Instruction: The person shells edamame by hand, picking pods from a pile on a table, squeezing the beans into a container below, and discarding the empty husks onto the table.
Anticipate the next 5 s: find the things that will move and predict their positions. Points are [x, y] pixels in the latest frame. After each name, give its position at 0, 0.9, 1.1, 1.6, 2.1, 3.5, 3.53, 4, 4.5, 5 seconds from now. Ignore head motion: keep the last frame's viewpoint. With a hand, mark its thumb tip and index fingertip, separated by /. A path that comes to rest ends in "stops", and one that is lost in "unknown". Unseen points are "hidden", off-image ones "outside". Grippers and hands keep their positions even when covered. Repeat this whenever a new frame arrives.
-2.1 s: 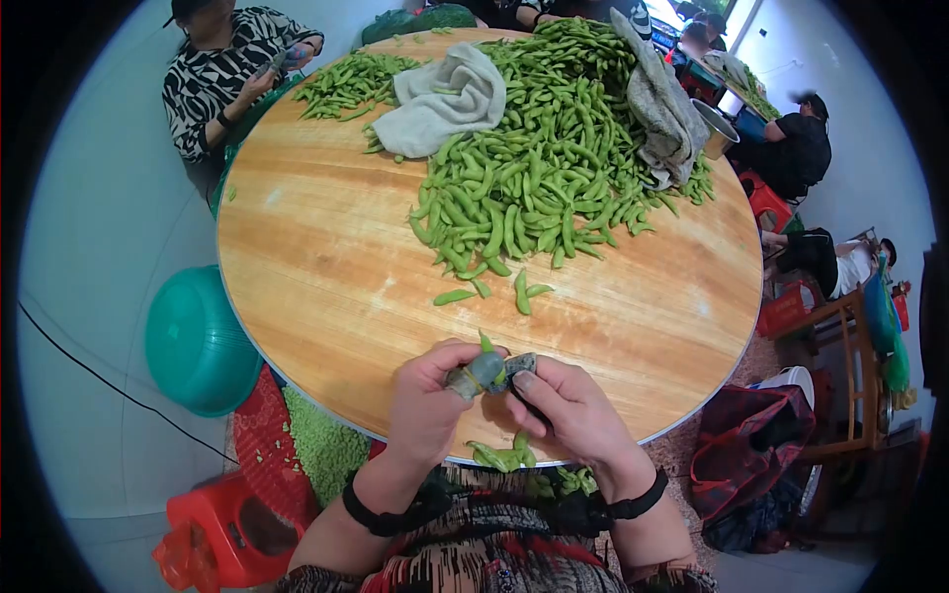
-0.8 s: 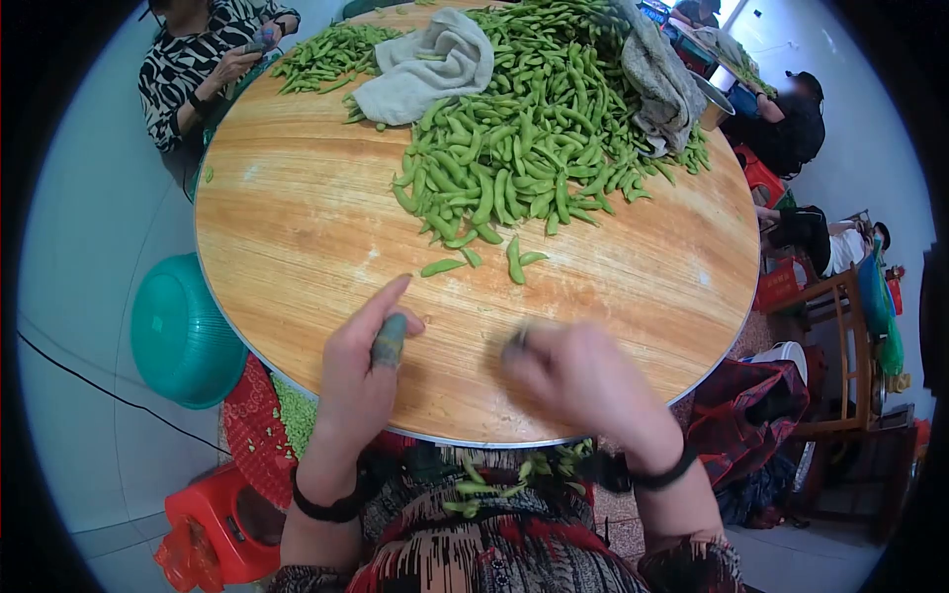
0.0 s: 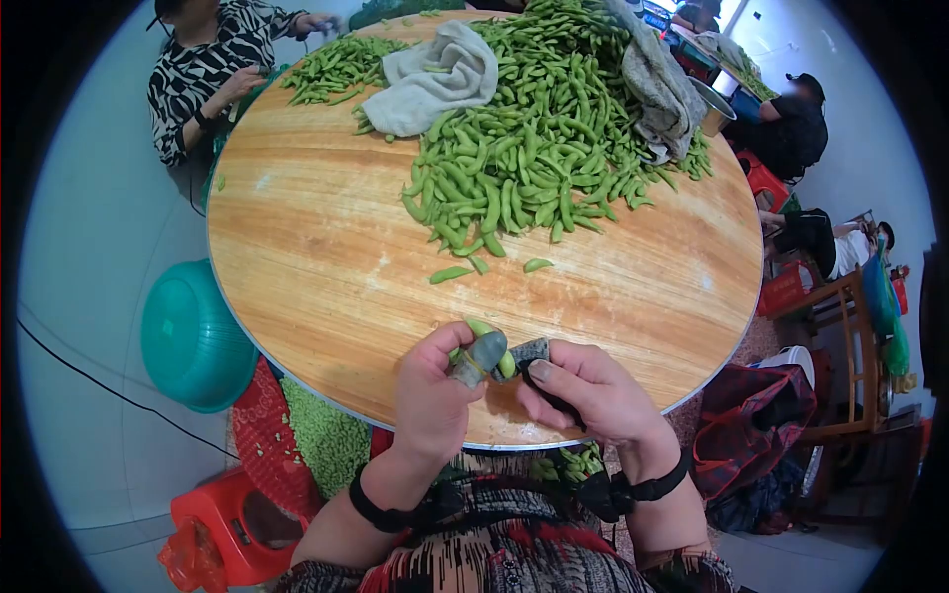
small black-handled shelling knife: [543, 388] hidden hidden hidden hidden hidden hidden hidden [535, 379] [529, 403]
long green edamame pod: [494, 344] [491, 351] [493, 343] [493, 353] [499, 363] [455, 342] [445, 339] [513, 417] stops
green edamame pod: [449, 274] [449, 274] [449, 274] [449, 274] [449, 274] [449, 274] [449, 274] [457, 288] [473, 359] [481, 362]
left hand: [488, 369]/[495, 339] [527, 378]/[520, 359] [510, 372]/[498, 326] [502, 378]/[484, 340] [481, 371]/[502, 343] [481, 370]/[474, 346] [472, 365]/[467, 342] [469, 408]/[491, 371] [479, 372]/[483, 358] [488, 377]/[489, 369]
right hand: [535, 361]/[531, 396] [528, 371]/[519, 392] [530, 353]/[519, 371] [532, 357]/[537, 333] [526, 368]/[524, 354] [498, 363]/[497, 386] [493, 356]/[494, 380] [475, 291]/[484, 291] [528, 355]/[521, 382] [520, 377]/[512, 402]

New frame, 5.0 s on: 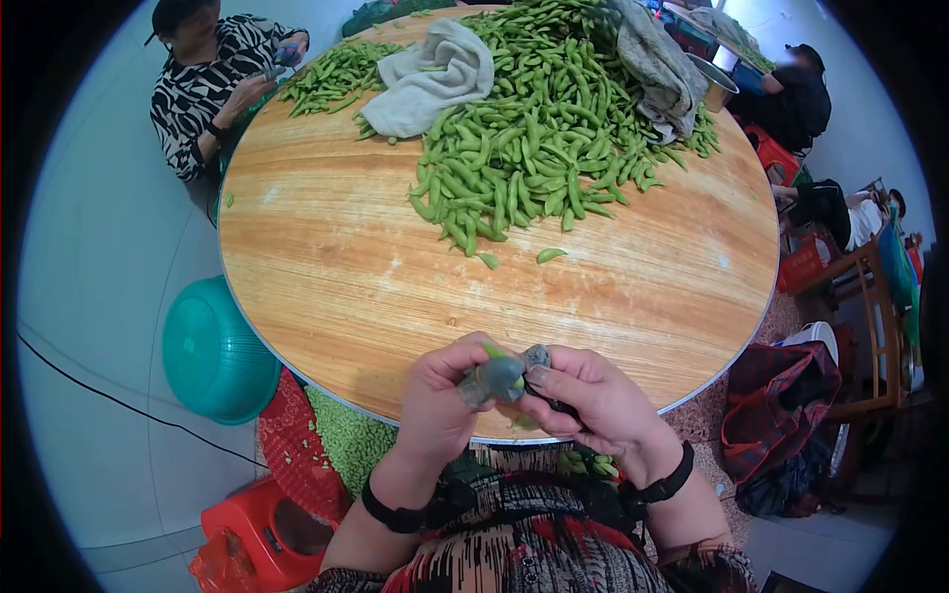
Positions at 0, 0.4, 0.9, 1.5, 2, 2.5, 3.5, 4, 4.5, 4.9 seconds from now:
small black-handled shelling knife: [546, 394] [544, 372] [517, 268] [536, 364] [563, 378] [566, 336] [568, 338] [557, 349] [545, 360] [555, 394]
green edamame pod: [497, 356] [492, 342] [532, 431] [532, 431] [532, 431] [532, 431] [532, 431] [532, 431] hidden hidden
short green edamame pod: [488, 259] [488, 259] [477, 280] [501, 343] [534, 363] [540, 369] [537, 390] hidden hidden hidden
short green edamame pod: [550, 255] [550, 255] [550, 255] [550, 255] [550, 255] [550, 255] [550, 255] [540, 295] [526, 346] [526, 371]
left hand: [503, 371]/[504, 362] [496, 365]/[499, 343] [477, 356]/[482, 303] [475, 343]/[478, 326] [517, 374]/[521, 343] [538, 386]/[527, 332] [523, 350]/[524, 331] [453, 316]/[482, 315] [497, 358]/[502, 329] [499, 362]/[511, 347]
right hand: [535, 368]/[529, 394] [532, 334]/[525, 359] [495, 280]/[517, 280] [529, 335]/[525, 373] [550, 351]/[543, 374] [549, 345]/[536, 341] [542, 333]/[551, 316] [532, 258]/[570, 260] [535, 352]/[543, 379] [542, 367]/[542, 397]

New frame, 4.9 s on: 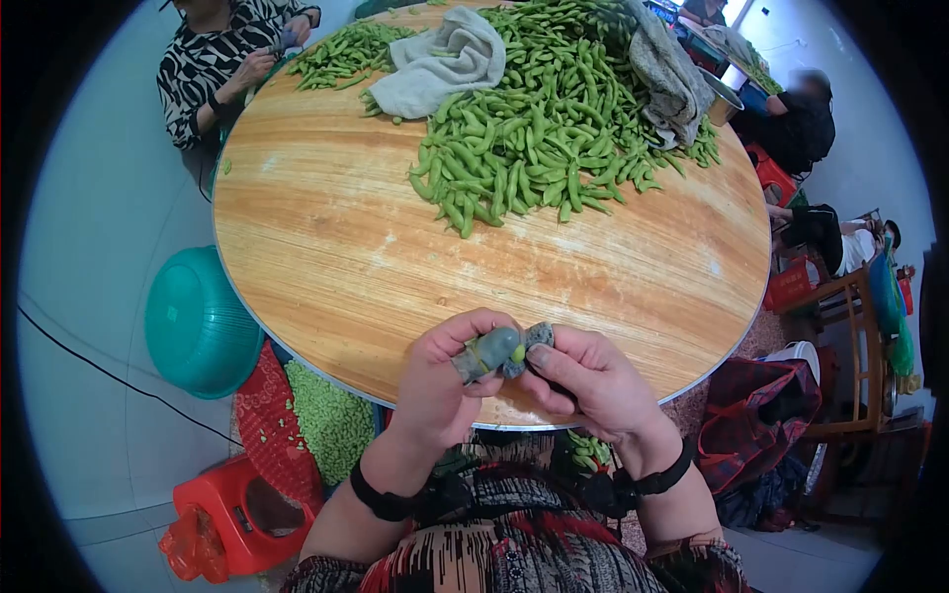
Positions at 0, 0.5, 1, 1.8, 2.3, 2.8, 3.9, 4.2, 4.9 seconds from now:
small black-handled shelling knife: [546, 377] [562, 374] [562, 365] [615, 276] [590, 339] [578, 388] [583, 398] [574, 367] [564, 360]
short green edamame pod: [517, 353] [519, 336] [470, 451] hidden hidden hidden hidden hidden hidden
short green edamame pod: hidden hidden hidden [563, 316] [554, 325] [549, 361] [546, 385] hidden hidden
long green edamame pod: hidden hidden hidden [587, 288] [589, 279] [589, 279] [589, 279] [589, 279] [535, 338]
left hand: [491, 341]/[504, 327] [515, 357]/[513, 329] [306, 404]/[299, 391] [521, 410]/[539, 384] [531, 356]/[536, 327] [543, 354]/[539, 342] [521, 368]/[544, 359] [534, 359]/[542, 338] [514, 321]/[524, 307]
right hand: [535, 349]/[533, 379] [547, 338]/[541, 360] [533, 384]/[533, 370] [598, 280]/[608, 276] [577, 339]/[585, 337] [573, 367]/[569, 393] [562, 381]/[566, 400] [549, 366]/[551, 375] [560, 352]/[547, 362]

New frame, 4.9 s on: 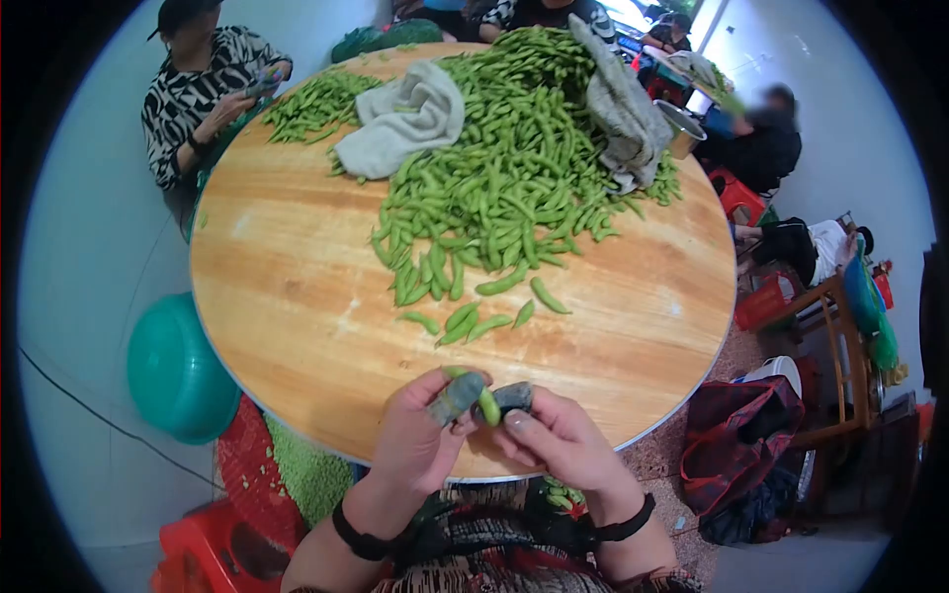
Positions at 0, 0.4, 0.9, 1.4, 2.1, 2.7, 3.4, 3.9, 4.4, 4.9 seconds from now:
small black-handled shelling knife: [513, 423] [519, 434] [526, 378] [556, 334] hidden hidden [539, 374] [536, 420] [540, 402] [544, 384]
long green edamame pod: [486, 402] [488, 396] [479, 343] [506, 361] [538, 391] [563, 421] hidden hidden hidden hidden
short green edamame pod: [523, 313] [523, 313] [523, 313] [523, 313] [523, 313] [523, 313] [527, 363] [530, 412] [501, 386] [538, 442]
curved green edamame pod: [549, 296] [549, 296] [549, 296] [549, 296] [549, 296] [549, 296] [549, 296] [549, 296] [549, 296] [499, 362]
left hand: [464, 389]/[475, 374] [484, 405]/[491, 395] [496, 365]/[484, 332] [493, 364]/[499, 318] [517, 408]/[524, 373] [502, 392]/[517, 382] [480, 378]/[485, 356] [495, 393]/[496, 390] [483, 396]/[490, 370] [513, 410]/[517, 368]
right hand: [509, 416]/[498, 424] [511, 412]/[494, 431] [506, 373]/[513, 374] [530, 340]/[526, 350] [564, 352]/[559, 365] [585, 379]/[579, 390] [514, 377]/[514, 385] [525, 400]/[525, 426] [530, 362]/[534, 375] [520, 388]/[513, 402]

